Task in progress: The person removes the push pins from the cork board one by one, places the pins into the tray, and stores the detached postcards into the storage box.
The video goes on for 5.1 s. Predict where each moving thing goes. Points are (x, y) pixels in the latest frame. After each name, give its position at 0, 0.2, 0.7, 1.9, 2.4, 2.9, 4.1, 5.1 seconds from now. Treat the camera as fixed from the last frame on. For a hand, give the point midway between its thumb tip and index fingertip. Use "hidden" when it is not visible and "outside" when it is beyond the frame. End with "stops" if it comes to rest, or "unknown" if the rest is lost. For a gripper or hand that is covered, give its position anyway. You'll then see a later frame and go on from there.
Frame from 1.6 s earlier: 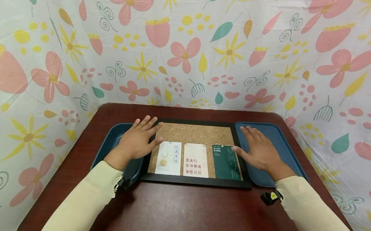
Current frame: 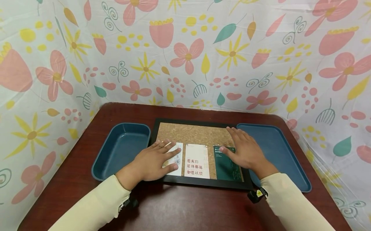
left hand: (185, 158) (187, 162) (188, 170) (187, 175) (187, 176) unknown

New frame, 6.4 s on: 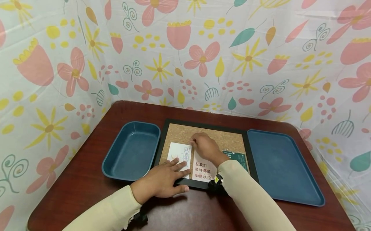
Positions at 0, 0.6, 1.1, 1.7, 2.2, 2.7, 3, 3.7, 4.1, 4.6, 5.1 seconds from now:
small push pin: (192, 142) (204, 142) (216, 146) (227, 147) (236, 149) (245, 151) (250, 152) (260, 155) (256, 161) stops
right hand: (197, 143) (210, 146) (221, 147) (231, 150) (241, 151) (251, 152) (256, 154) (266, 156) (264, 156) (251, 154) (233, 153)

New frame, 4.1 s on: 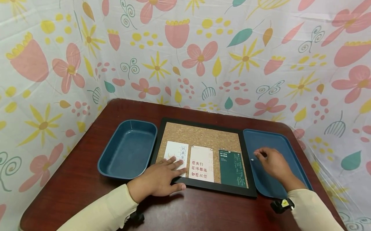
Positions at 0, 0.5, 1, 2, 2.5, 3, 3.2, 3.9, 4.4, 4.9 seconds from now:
right hand: (260, 155) (247, 153) (229, 152) (202, 154) (196, 156) (195, 157) (194, 157) (192, 155) (191, 153) (190, 154)

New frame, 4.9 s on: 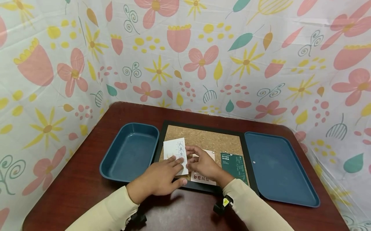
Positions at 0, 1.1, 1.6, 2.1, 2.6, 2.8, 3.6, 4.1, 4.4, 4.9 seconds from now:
white postcard with yellow moon design: (176, 156) (180, 153) (180, 152) (180, 151) (179, 150) (178, 150) (170, 151) (165, 150) (162, 150) (157, 151)
left hand: (191, 173) (169, 150) (121, 136) (116, 142) (119, 145) stops
right hand: (191, 156) (197, 154) (198, 153) (197, 153) (196, 152) (195, 151) (188, 152) (183, 152) (180, 152) (175, 152)

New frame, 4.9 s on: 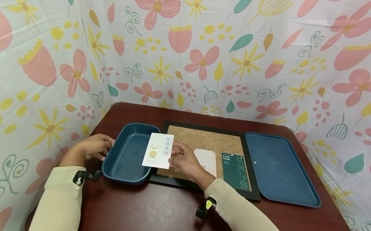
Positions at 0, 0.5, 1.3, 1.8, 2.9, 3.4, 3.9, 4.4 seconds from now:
white postcard with yellow moon design: (158, 151) (153, 151) (148, 152) (144, 157) stops
left hand: (122, 146) (121, 146) (121, 145) (121, 145) (121, 141) (141, 134) (167, 151) (185, 175)
right hand: (176, 152) (171, 153) (166, 153) (165, 153) (173, 153) (180, 151) (188, 150) (196, 149)

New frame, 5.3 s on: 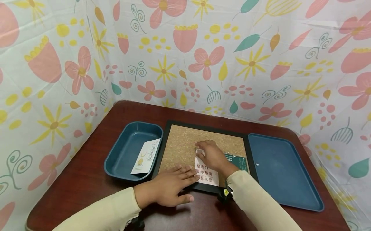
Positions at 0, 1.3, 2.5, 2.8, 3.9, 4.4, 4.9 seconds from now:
small push pin: hidden (198, 149) (197, 149) (197, 148) (208, 149) (217, 149) (226, 152)
right hand: (202, 149) (202, 150) (203, 148) (204, 147) (213, 150) (222, 150) (232, 152)

